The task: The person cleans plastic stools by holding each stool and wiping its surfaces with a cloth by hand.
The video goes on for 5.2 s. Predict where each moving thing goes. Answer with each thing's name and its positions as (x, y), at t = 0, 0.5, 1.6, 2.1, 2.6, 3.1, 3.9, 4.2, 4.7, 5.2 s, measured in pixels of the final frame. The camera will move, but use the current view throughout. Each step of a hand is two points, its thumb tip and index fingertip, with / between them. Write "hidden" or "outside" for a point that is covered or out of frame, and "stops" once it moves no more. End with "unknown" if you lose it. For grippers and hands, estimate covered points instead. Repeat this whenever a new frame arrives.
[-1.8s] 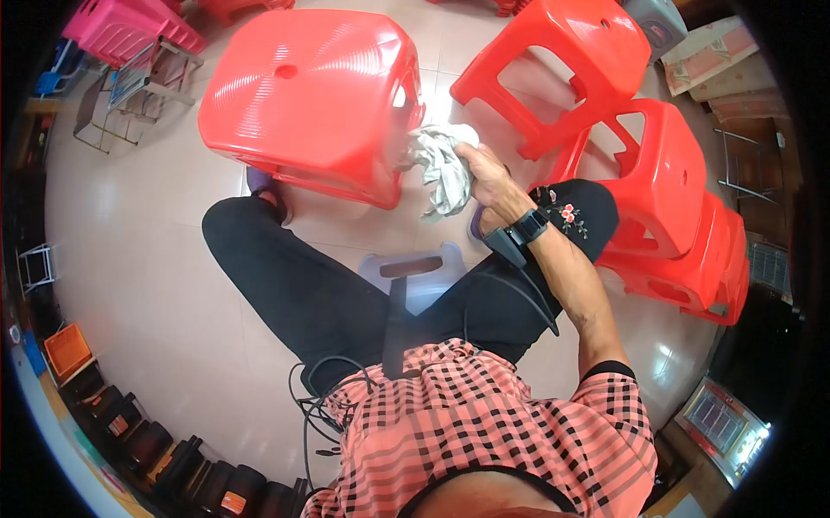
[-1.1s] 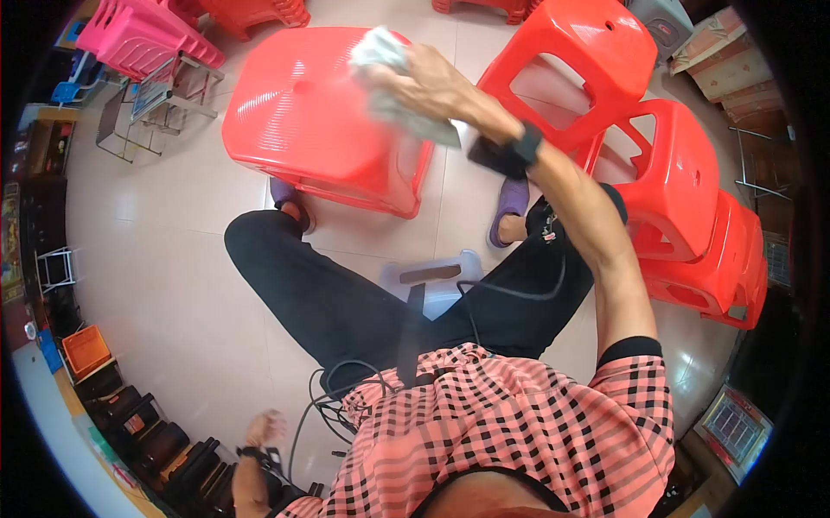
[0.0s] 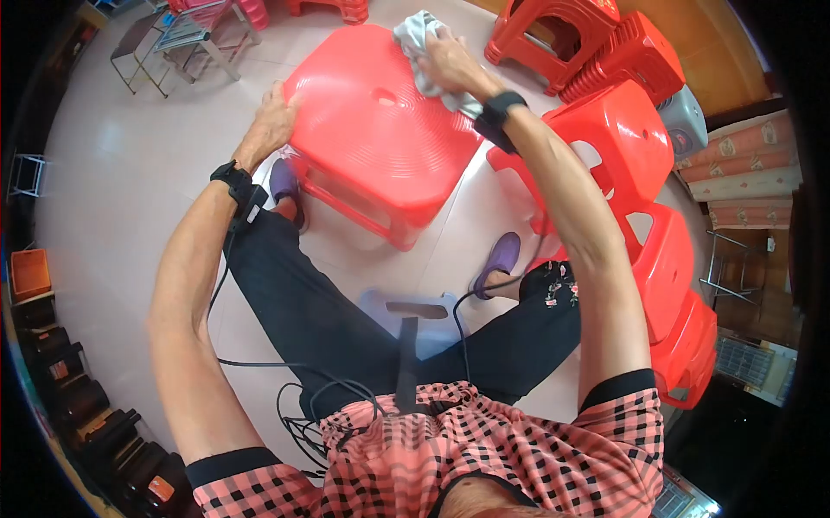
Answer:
red plastic stool: (380, 127) (387, 126) (416, 144) (436, 145) (447, 138) (444, 137) (431, 135) (415, 134) stops
pale grey-white cloth: (428, 54) (367, 119) (501, 187) (469, 202) (458, 217) (472, 111) (464, 210) (453, 223) (507, 153) (481, 56)
left hand: (301, 93)/(284, 84) (283, 123)/(277, 108) (374, 157)/(367, 119) (390, 151)/(388, 116) (388, 149)/(378, 115) stops
right hand: (416, 63)/(424, 41) (379, 155)/(359, 133) (490, 196)/(499, 179) (465, 213)/(466, 206) (452, 218)/(455, 215) (462, 125)/(459, 132) (454, 218)/(456, 220) (455, 204)/(448, 211) (492, 143)/(497, 153) (461, 72)/(467, 76)

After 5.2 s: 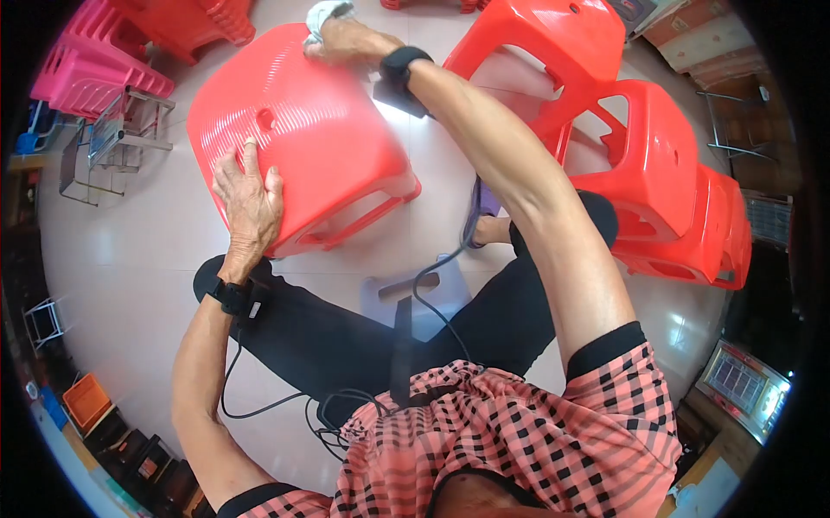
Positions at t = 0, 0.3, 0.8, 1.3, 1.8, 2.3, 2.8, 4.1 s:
red plastic stool: (298, 140) (299, 143) (298, 143) (299, 140) (305, 140) (324, 115) (302, 142) (303, 142)
pale grey-white cloth: (327, 22) (390, 101) (394, 149) (426, 163) (398, 112) (392, 150) (370, 194) (365, 80)
left hand: (274, 172)/(249, 141) (274, 171)/(249, 140) (273, 170)/(250, 139) (273, 170)/(250, 139) (273, 172)/(251, 140) (312, 192)/(290, 155) (257, 197)/(237, 165) (273, 184)/(251, 151)
right hand: (312, 53)/(330, 50) (368, 127)/(387, 126) (369, 200)/(374, 157) (418, 164)/(420, 152) (380, 103)/(375, 108) (393, 130)/(395, 128) (359, 211)/(355, 184) (347, 98)/(376, 62)

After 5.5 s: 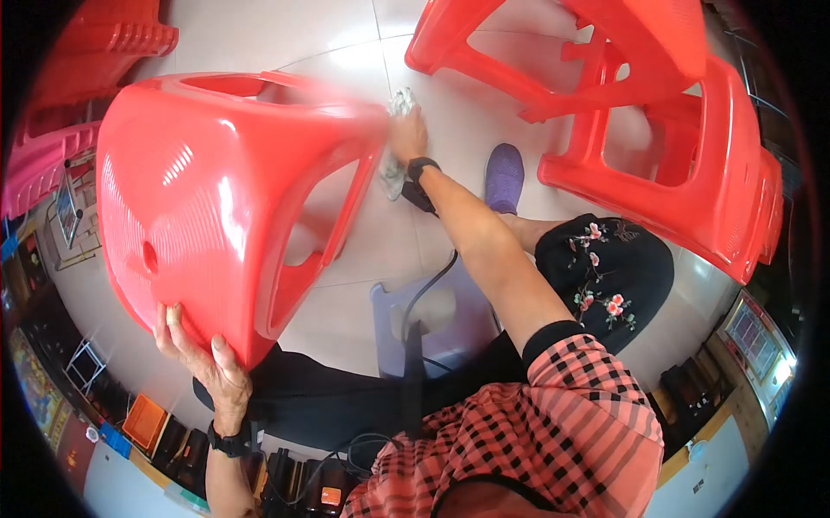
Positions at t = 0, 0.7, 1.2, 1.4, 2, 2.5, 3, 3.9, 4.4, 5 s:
red plastic stool: (227, 207) (203, 213) (203, 228) (206, 231) (202, 236) (199, 240) (199, 236) (199, 236) (208, 238) (209, 231)
pale grey-white cloth: (397, 140) (331, 202) (212, 152) (148, 148) (182, 337) (182, 322) (119, 113) (169, 367) (181, 165) (174, 288)
left hand: (215, 335)/(171, 305) (209, 323)/(167, 303) (212, 330)/(166, 315) (207, 332)/(159, 317) (184, 350)/(154, 331) (175, 363)/(144, 330) (217, 354)/(170, 339) (164, 412)/(143, 396) (184, 331)/(151, 318) (174, 336)/(152, 320)
right hand: (396, 118)/(412, 110) (335, 158)/(351, 139) (182, 222)/(172, 171) (167, 201)/(156, 153) (189, 327)/(131, 303) (222, 342)/(185, 314) (120, 121)/(146, 78) (228, 385)/(192, 387) (234, 193)/(216, 135) (222, 312)/(190, 291)

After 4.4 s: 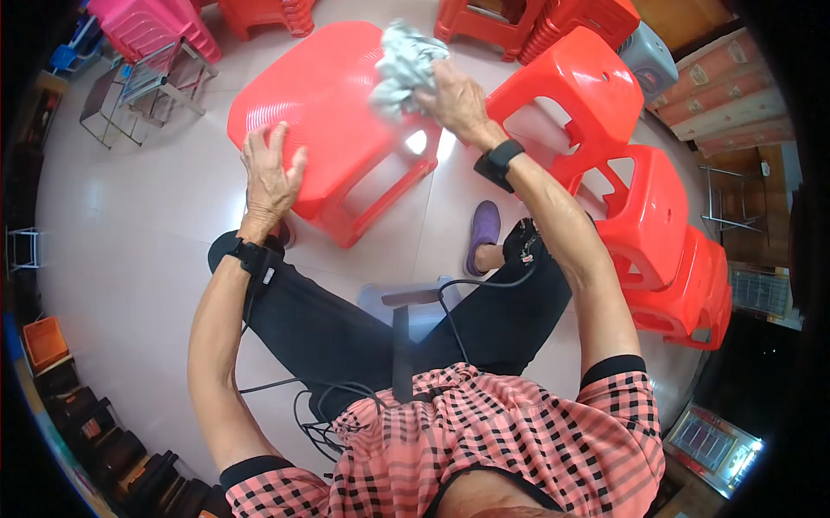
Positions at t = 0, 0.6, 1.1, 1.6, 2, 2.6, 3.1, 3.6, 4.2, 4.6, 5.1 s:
red plastic stool: (335, 129) (335, 128) (340, 119) (340, 119) (340, 119) (331, 123) (340, 127) (348, 128) (353, 137) (356, 138) (360, 131)
pale grey-white cloth: (405, 71) (351, 108) (347, 23) (226, 136) (265, 153) (403, 73) (442, 88) (333, 207) (442, 81) (325, 198) (378, 211)
left hand: (298, 149)/(283, 124) (283, 149)/(280, 127) (286, 149)/(278, 125) (282, 168)/(285, 152) (294, 139)/(295, 116) (308, 149)/(289, 122) (308, 150)/(293, 124) (307, 147)/(295, 121) (303, 145)/(293, 120) stops
right hand: (415, 98)/(431, 73) (357, 143)/(360, 115) (350, 34)/(372, 24) (246, 137)/(235, 117) (313, 191)/(295, 171) (422, 96)/(429, 73) (432, 107)/(440, 108) (331, 235)/(334, 232) (421, 112)/(428, 101) (332, 241)/(334, 226) (381, 208)/(389, 189)

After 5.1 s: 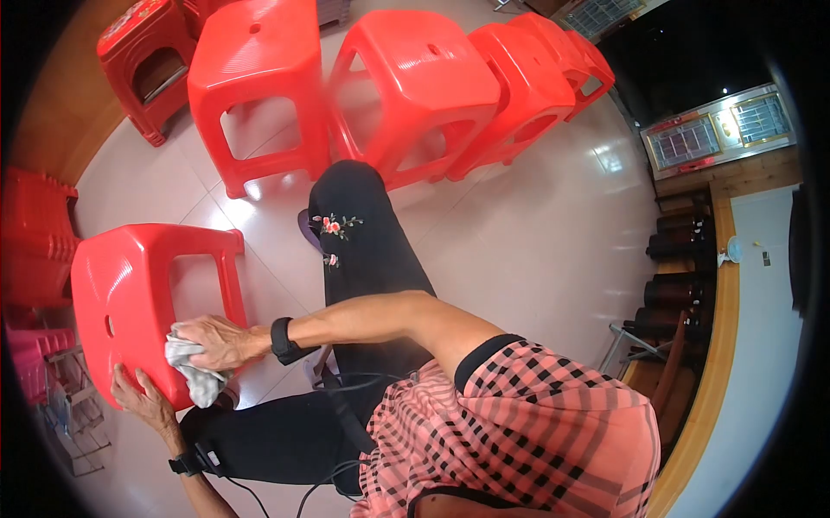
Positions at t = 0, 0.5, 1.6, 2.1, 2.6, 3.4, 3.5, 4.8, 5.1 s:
red plastic stool: (153, 311) (153, 315) (124, 348) (113, 370) (113, 370) (120, 363) (121, 354) (127, 343) (130, 346)
pale grey-white cloth: (198, 363) (139, 298) (131, 236) (71, 262) (113, 418) (107, 274) (126, 323) (97, 378) (118, 394)
left hand: (135, 370)/(116, 363) (137, 371)/(118, 364) (139, 376)/(116, 372) (139, 379)/(118, 372) (139, 382)/(122, 372) (133, 379)/(119, 372) (129, 378)/(116, 370) (103, 393)/(96, 396) (132, 409)/(126, 413)
right hand: (197, 359)/(188, 341) (137, 347)/(116, 316) (121, 238)/(121, 203) (72, 267)/(64, 254) (114, 410)/(111, 421) (122, 295)/(107, 287) (140, 344)/(119, 329) (142, 290)/(121, 277) (142, 288)/(122, 275)

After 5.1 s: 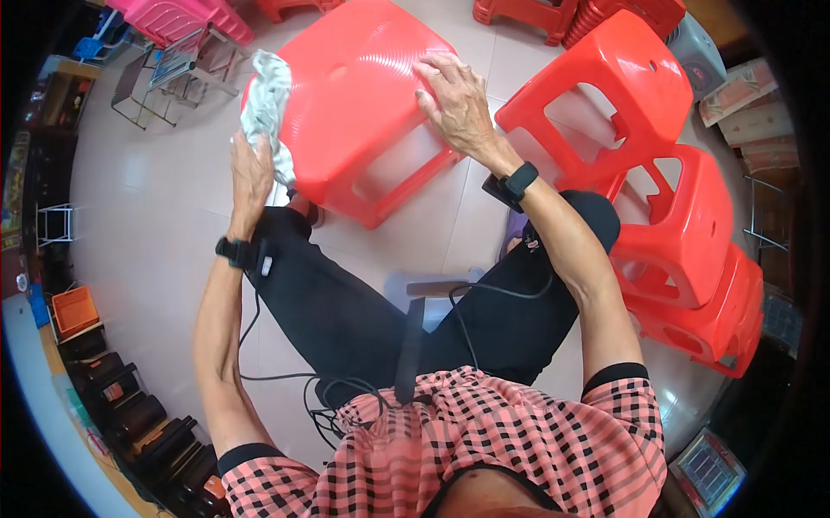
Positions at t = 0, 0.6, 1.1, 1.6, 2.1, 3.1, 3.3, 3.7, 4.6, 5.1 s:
red plastic stool: (353, 109) (362, 107) (360, 106) (368, 103) (359, 90) (368, 94) (369, 94) (367, 98) (375, 95) (370, 90)
pale grey-white cloth: (267, 114) (341, 197) (415, 153) (415, 55) (417, 71) (274, 72) (287, 90) (394, 97) (402, 82) (436, 26)
left hand: (264, 137)/(250, 131) (344, 216)/(326, 178) (422, 161)/(412, 118) (406, 93)/(420, 46) (392, 99)/(419, 69) (276, 104)/(270, 83) (291, 129)/(287, 102) (386, 145)/(396, 107) (361, 134)/(348, 97) (372, 139)/(350, 96)
right hand: (421, 96)/(419, 67) (422, 94)/(423, 68) (430, 94)/(422, 71) (448, 88)/(433, 60) (454, 81)/(447, 42) (450, 86)/(439, 53) (451, 86)/(438, 57) (444, 78)/(441, 53) (394, 106)/(389, 75) (430, 33)/(443, 11)

